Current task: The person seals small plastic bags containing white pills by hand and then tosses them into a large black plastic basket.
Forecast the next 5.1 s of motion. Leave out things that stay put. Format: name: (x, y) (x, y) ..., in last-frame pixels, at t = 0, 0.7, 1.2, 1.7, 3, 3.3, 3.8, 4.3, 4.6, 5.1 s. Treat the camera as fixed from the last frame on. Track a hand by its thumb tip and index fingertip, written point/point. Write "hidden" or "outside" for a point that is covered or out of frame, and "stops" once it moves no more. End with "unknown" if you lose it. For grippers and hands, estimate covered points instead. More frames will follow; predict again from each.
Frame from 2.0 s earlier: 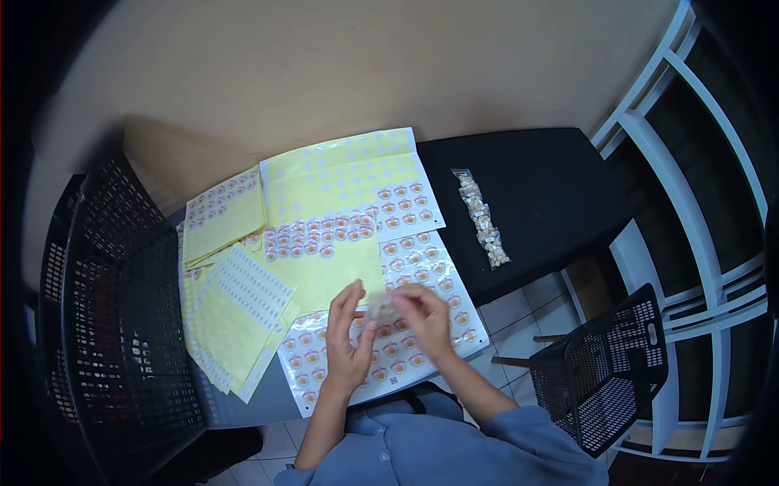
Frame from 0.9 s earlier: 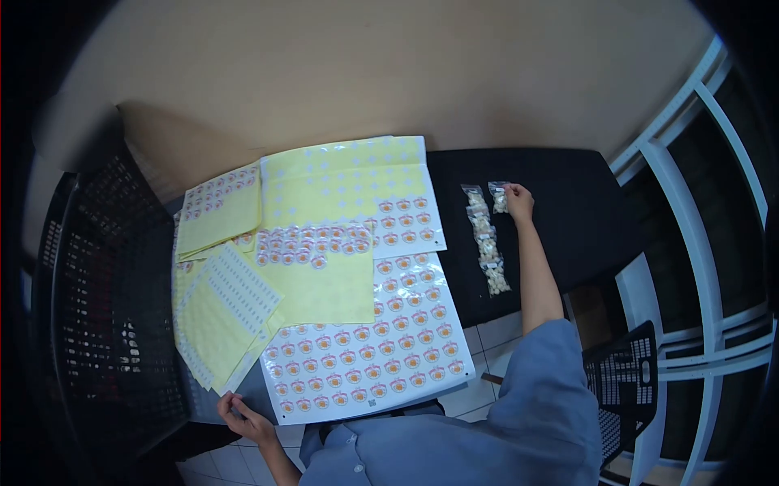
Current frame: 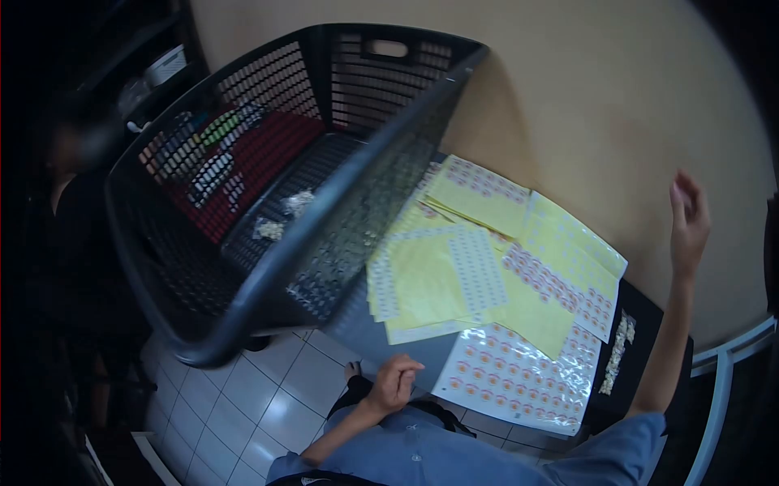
small clear bag of white pills: hidden (254, 210) (298, 220) (191, 99) (518, 327) (517, 319) (494, 306) (470, 305) (407, 302) (413, 306)
left hand: (410, 368)/(414, 363) (284, 340)/(282, 322) (290, 332)/(283, 318) (288, 336)/(276, 330) (514, 318)/(514, 313) (514, 313)/(515, 307) (490, 301)/(489, 297) (460, 289)/(466, 291) (395, 275)/(404, 287) (403, 280)/(412, 290)
right hand: (675, 187)/(678, 172) (255, 164)/(265, 152) (287, 223)/(316, 216) (201, 114)/(225, 90) (527, 321)/(526, 316) (523, 314)/(524, 312) (499, 306)/(503, 301) (489, 301)/(486, 296) (467, 299)/(465, 290) (442, 246)/(459, 235)

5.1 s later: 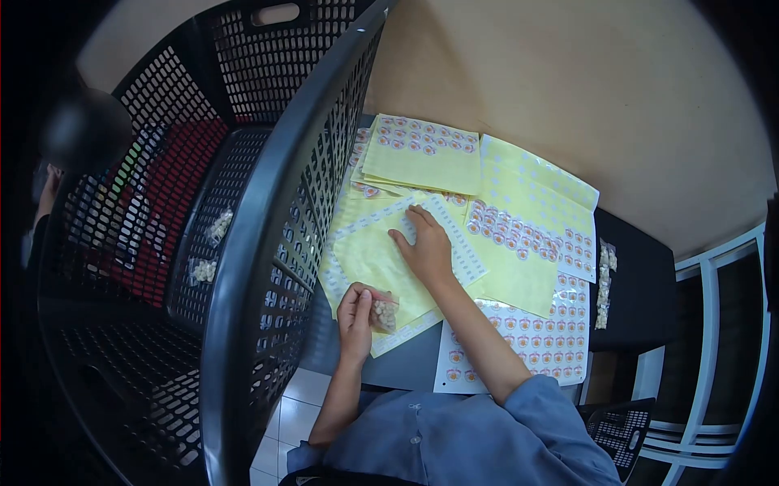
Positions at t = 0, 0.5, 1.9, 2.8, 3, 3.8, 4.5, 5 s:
small clear bag of white pills: (383, 313) (389, 314) (431, 276) (460, 299) (494, 298) (610, 274) (626, 293) (626, 293)
left hand: (363, 290)/(376, 297) (372, 292)/(383, 300) (427, 286)/(432, 282) (467, 292)/(455, 279) (496, 302)/(488, 271) (382, 327)/(369, 315) (376, 368)/(371, 359) (212, 392)/(207, 388)
right hand: (395, 231)/(411, 212) (399, 224)/(404, 219) (443, 289)/(451, 280) (477, 321)/(506, 287) (513, 322)/(540, 297) (611, 280)/(616, 280) (672, 229)/(670, 215) unknown

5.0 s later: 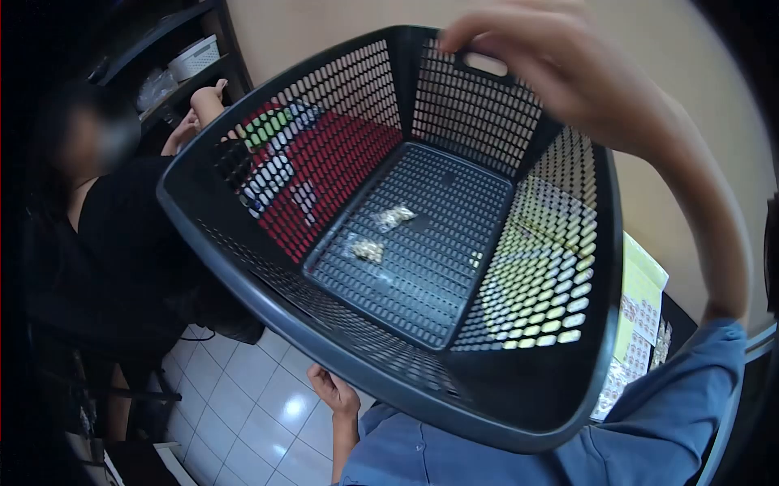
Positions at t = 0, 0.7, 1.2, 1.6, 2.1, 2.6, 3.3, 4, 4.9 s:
small clear bag of white pills: (394, 217) (381, 219) (368, 194) (469, 230) (631, 304) (604, 324) (584, 321) (584, 324) (585, 318)
left hand: (337, 360)/(332, 355) (336, 353)/(315, 341) (343, 349)/(331, 335) unknown
right hand: (497, 70)/(467, 30) (400, 233)/(373, 211) (372, 202)/(363, 185) unknown

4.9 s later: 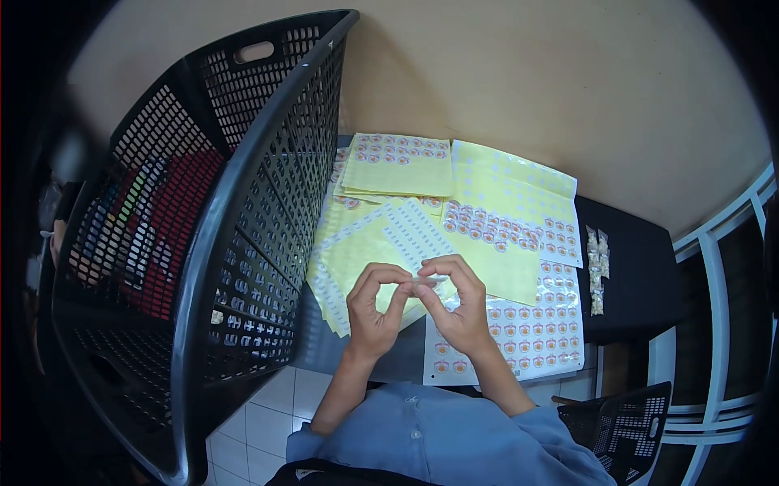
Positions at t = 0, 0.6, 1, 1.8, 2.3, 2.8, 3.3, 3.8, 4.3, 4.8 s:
small clear bag of white pills: (420, 286) (353, 285) (362, 291) (367, 285) (384, 261) (391, 262) (397, 262) (435, 286) (621, 272) (611, 277)
left hand: (407, 284)/(403, 279) (331, 272)/(337, 275) (342, 267)/(351, 271) (346, 267)/(352, 272) (362, 261)/(365, 260) (380, 273)/(378, 275) (392, 268)/(381, 261) (435, 281)/(407, 258) (456, 287)/(443, 255) (370, 328)/(353, 319)
right hand: (420, 286)/(425, 279) (423, 273)/(426, 270) (377, 242)/(390, 220) (388, 221)/(393, 221) (396, 258)/(401, 252) (393, 270)/(400, 264) (404, 274)/(406, 263) (450, 284)/(467, 254) (611, 282)/(619, 275) (608, 279)/(612, 277)

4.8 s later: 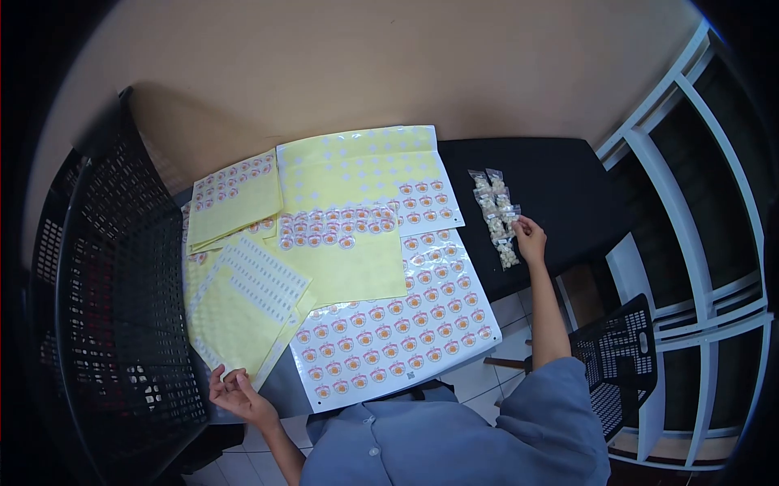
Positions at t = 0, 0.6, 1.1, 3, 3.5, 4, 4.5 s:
small clear bag of white pills: (148, 398) (148, 398) (148, 398) hidden (213, 379) (253, 337) (235, 338)
left hand: (238, 377)/(218, 374) (246, 396)/(231, 396) (211, 456)/(201, 449) unknown
right hand: (514, 222)/(520, 217) (510, 159)/(516, 152) unknown

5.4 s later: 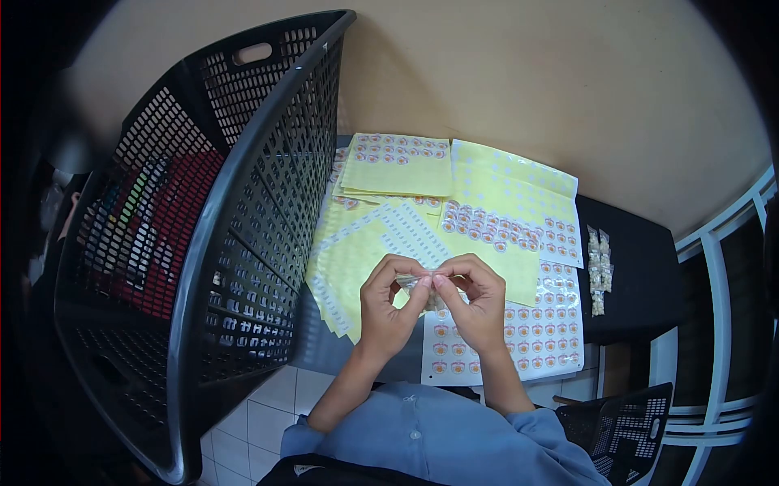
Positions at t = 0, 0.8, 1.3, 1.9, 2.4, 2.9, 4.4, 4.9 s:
small clear bag of white pills: (421, 292) (424, 281) (418, 279) (413, 281) (399, 287) (375, 290) (371, 270) (386, 264)
left hand: (427, 282)/(423, 276) (411, 271)/(410, 267) (416, 271)/(412, 262) (408, 277)/(402, 272) (388, 284)/(385, 280) (380, 294)/(377, 285) (366, 273)/(356, 267) (392, 274)/(379, 263)
right hand: (437, 278)/(437, 274) (439, 270)/(441, 266) (430, 270)/(433, 266) (422, 276)/(426, 272) (409, 284)/(412, 278) (389, 284)/(393, 279) (393, 239)/(396, 237) (391, 271)/(395, 263)

